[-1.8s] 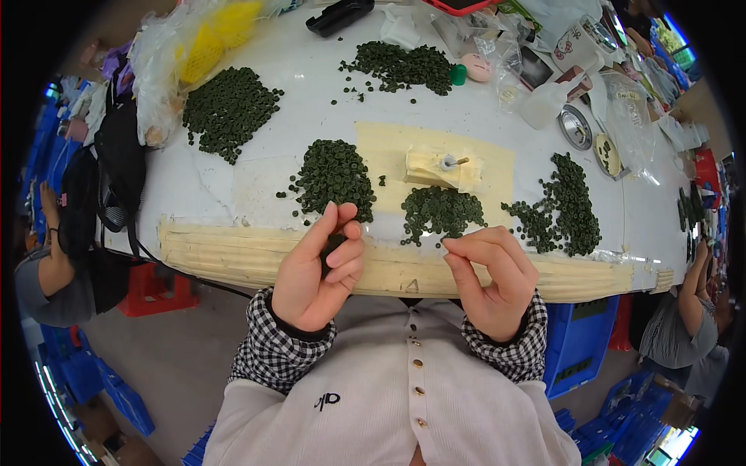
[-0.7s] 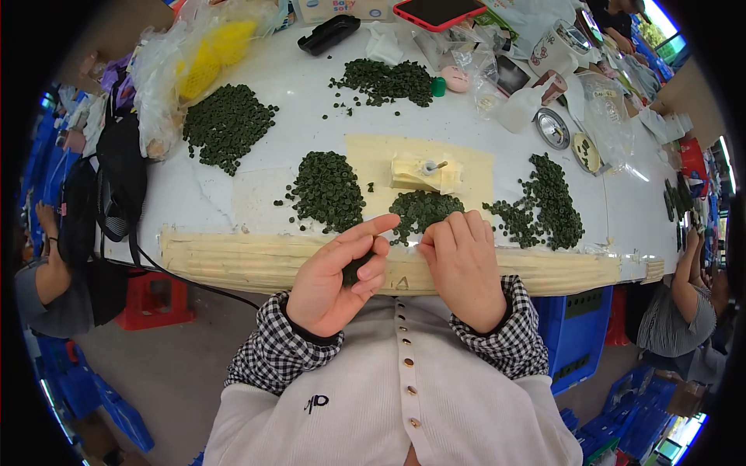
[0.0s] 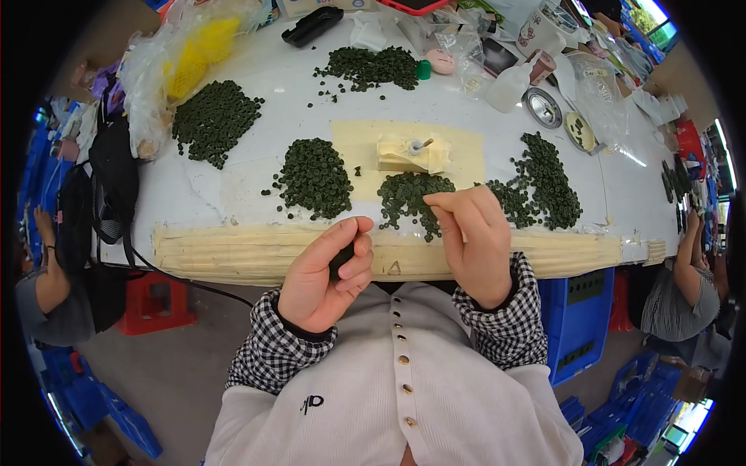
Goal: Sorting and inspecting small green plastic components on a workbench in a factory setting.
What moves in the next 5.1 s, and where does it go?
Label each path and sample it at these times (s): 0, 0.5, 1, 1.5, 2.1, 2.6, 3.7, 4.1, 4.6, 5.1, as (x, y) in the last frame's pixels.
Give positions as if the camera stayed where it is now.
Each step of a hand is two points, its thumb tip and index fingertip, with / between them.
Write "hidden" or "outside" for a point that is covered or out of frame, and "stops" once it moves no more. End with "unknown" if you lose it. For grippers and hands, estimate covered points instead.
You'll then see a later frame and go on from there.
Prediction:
handful of green plastic discs: (340, 261) (319, 239) (292, 148) (296, 188) (307, 214) (312, 152) hidden hidden hidden (376, 210)
left hand: (346, 224)/(365, 226) (314, 211)/(338, 211) (301, 108)/(327, 114) (300, 151)/(321, 162) (305, 172)/(326, 178) (300, 106)/(324, 124) (365, 166)/(377, 169) (370, 198)/(387, 197) (365, 194)/(385, 187) (402, 212)/(411, 199)
right hand: (442, 209)/(438, 201) (471, 316)/(467, 326) (468, 352)/(466, 354) (470, 323)/(469, 324) (467, 259)/(470, 257) (501, 295)/(509, 298) (471, 252)/(468, 237) (460, 256)/(454, 241) (450, 243)/(449, 228) (434, 211)/(441, 201)

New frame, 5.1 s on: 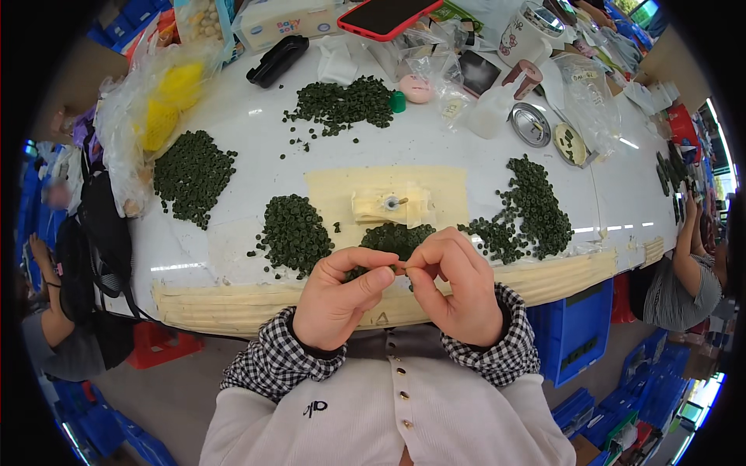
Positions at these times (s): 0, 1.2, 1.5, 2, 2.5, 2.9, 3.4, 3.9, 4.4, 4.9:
handful of green plastic discs: (356, 274) (367, 286) (362, 283) (352, 276) (346, 280) (347, 278) (346, 282) (340, 289) (334, 290) (287, 278)
small green plastic disc: (402, 267) (401, 300) (402, 283) (396, 277) (396, 280) (394, 276) (393, 280) (388, 279) (380, 281) (296, 245)
left hand: (382, 273)/(390, 258) (394, 297)/(402, 283) (387, 282)/(401, 283) (382, 277)/(393, 275) (384, 282)/(393, 282) (383, 275)/(391, 275) (384, 283)/(390, 281) (379, 285)/(383, 281) (370, 285)/(377, 283) (285, 249)/(299, 247)
right hand: (413, 270)/(419, 262) (412, 302)/(409, 290) (406, 298)/(411, 276) (404, 284)/(403, 265) (419, 290)/(411, 268) (412, 280)/(406, 265) (406, 285)/(403, 272) (402, 279)/(396, 270) (393, 282)/(388, 273) (388, 285)/(396, 279)

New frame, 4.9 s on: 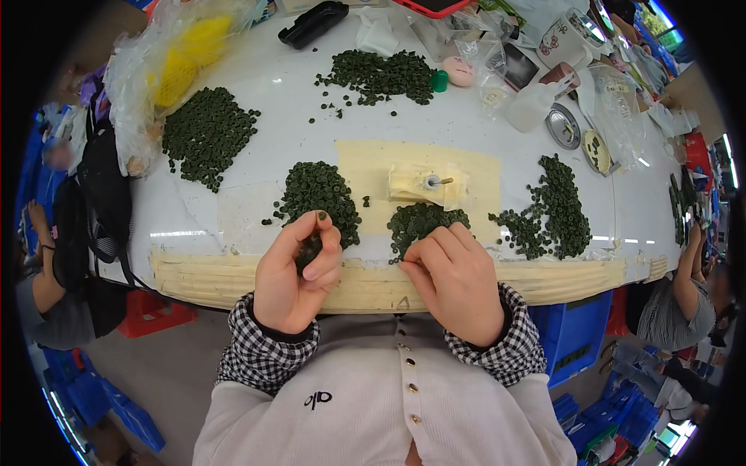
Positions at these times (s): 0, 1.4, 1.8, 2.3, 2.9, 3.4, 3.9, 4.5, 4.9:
handful of green plastic discs: (308, 252) (331, 268) (347, 280) hidden hidden hidden hidden hidden (371, 258)
left hand: (308, 219)/(325, 218) (324, 222)/(348, 242) (364, 235)/(390, 234) (382, 248)/(399, 238) (376, 246)/(391, 237) (371, 244)/(391, 232) (383, 249)/(405, 242) unknown
right hand: (413, 268)/(422, 263) (423, 262)/(415, 229) (445, 259)/(441, 242) (449, 251)/(450, 243) (450, 252)/(453, 247) (429, 262)/(434, 255) (433, 262)/(441, 252) (430, 252)/(437, 244) (437, 259)/(440, 248)

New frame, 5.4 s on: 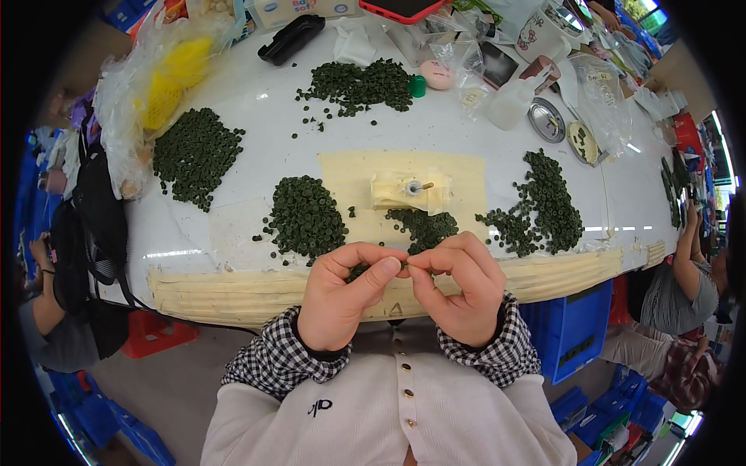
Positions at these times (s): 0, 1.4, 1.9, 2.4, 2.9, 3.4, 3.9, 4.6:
handful of green plastic discs: (357, 273) (355, 271) (347, 283) (301, 276) (328, 284) (359, 294) hidden hidden
left hand: (388, 263)/(400, 257) (395, 268)/(401, 266) (388, 278)/(391, 274) (297, 243)/(314, 257) (326, 247)/(346, 243) (366, 251)/(401, 249) (377, 261)/(401, 257) (372, 260)/(394, 249)
right hand: (417, 268)/(422, 261) (417, 268)/(418, 257) (410, 277)/(409, 266) (420, 265)/(425, 259) (415, 260)/(422, 256) (432, 262)/(433, 249) (429, 266)/(425, 250) (430, 265)/(423, 253)

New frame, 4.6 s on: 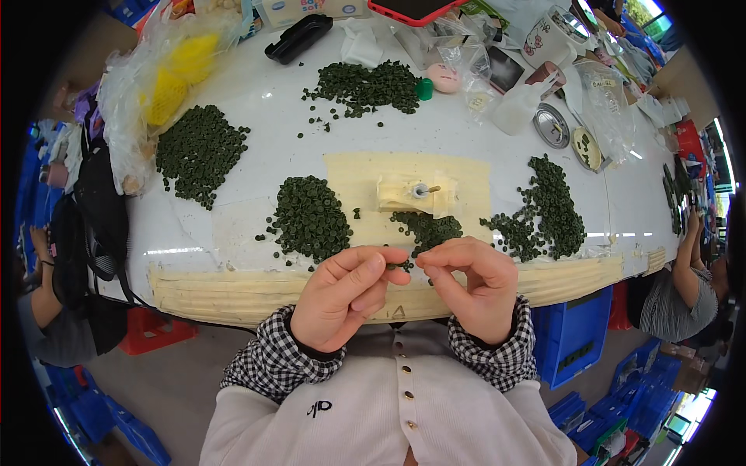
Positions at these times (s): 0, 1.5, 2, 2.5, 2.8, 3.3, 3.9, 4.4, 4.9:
handful of green plastic discs: hidden hidden (364, 282) (357, 286) (357, 287) (354, 290) (305, 272) (319, 280) (313, 281)
small green plastic disc: (416, 263) (405, 279) (407, 281) (405, 279) (406, 279) (401, 284) hidden hidden hidden
left hand: (376, 262)/(398, 252) (390, 273)/(402, 284) (391, 276)/(401, 282) (392, 283)/(400, 283) (395, 287)/(402, 277) (391, 291)/(396, 280) (303, 241)/(319, 231) (307, 243)/(332, 245) (305, 243)/(328, 245)
right hand: (434, 268)/(428, 257) (415, 289)/(416, 278) (411, 287)/(421, 275) (416, 285)/(418, 274) (419, 281)/(419, 273) (414, 285)/(412, 277) (409, 271)/(412, 264) (389, 276)/(397, 266) (408, 271)/(416, 261)

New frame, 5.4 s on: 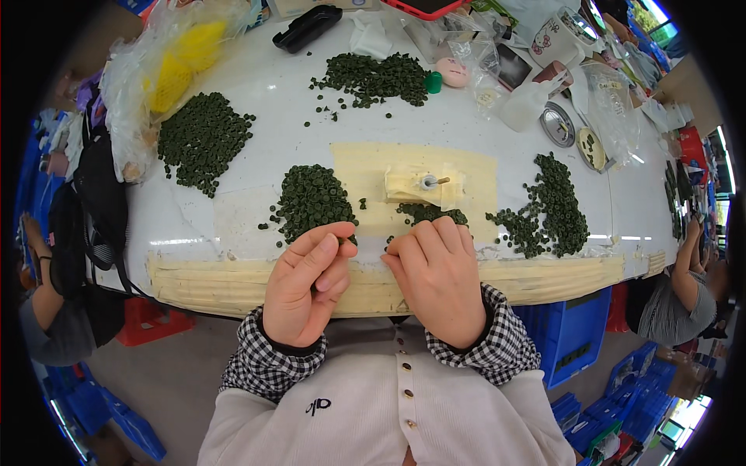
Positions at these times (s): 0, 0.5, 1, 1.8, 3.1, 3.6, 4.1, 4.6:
handful of green plastic discs: (315, 287) hidden hidden (351, 272) (355, 283) (352, 283) (342, 277) (306, 266)
small green plastic disc: hidden (400, 252) (396, 252) (405, 262) (405, 278) (404, 275) (388, 262) hidden
left hand: (325, 240)/(347, 225) (345, 247)/(368, 237) (362, 251)/(382, 245) (388, 277)/(389, 255) (394, 282)/(403, 276) (392, 281)/(400, 272) (373, 266)/(385, 263) (305, 237)/(321, 222)
right hand: (394, 260)/(405, 252) (404, 252)/(417, 245) (408, 258)/(412, 247) (416, 265)/(421, 256) (416, 283)/(418, 269) (418, 276)/(416, 265) (418, 267)/(420, 256) (398, 258)/(403, 252)

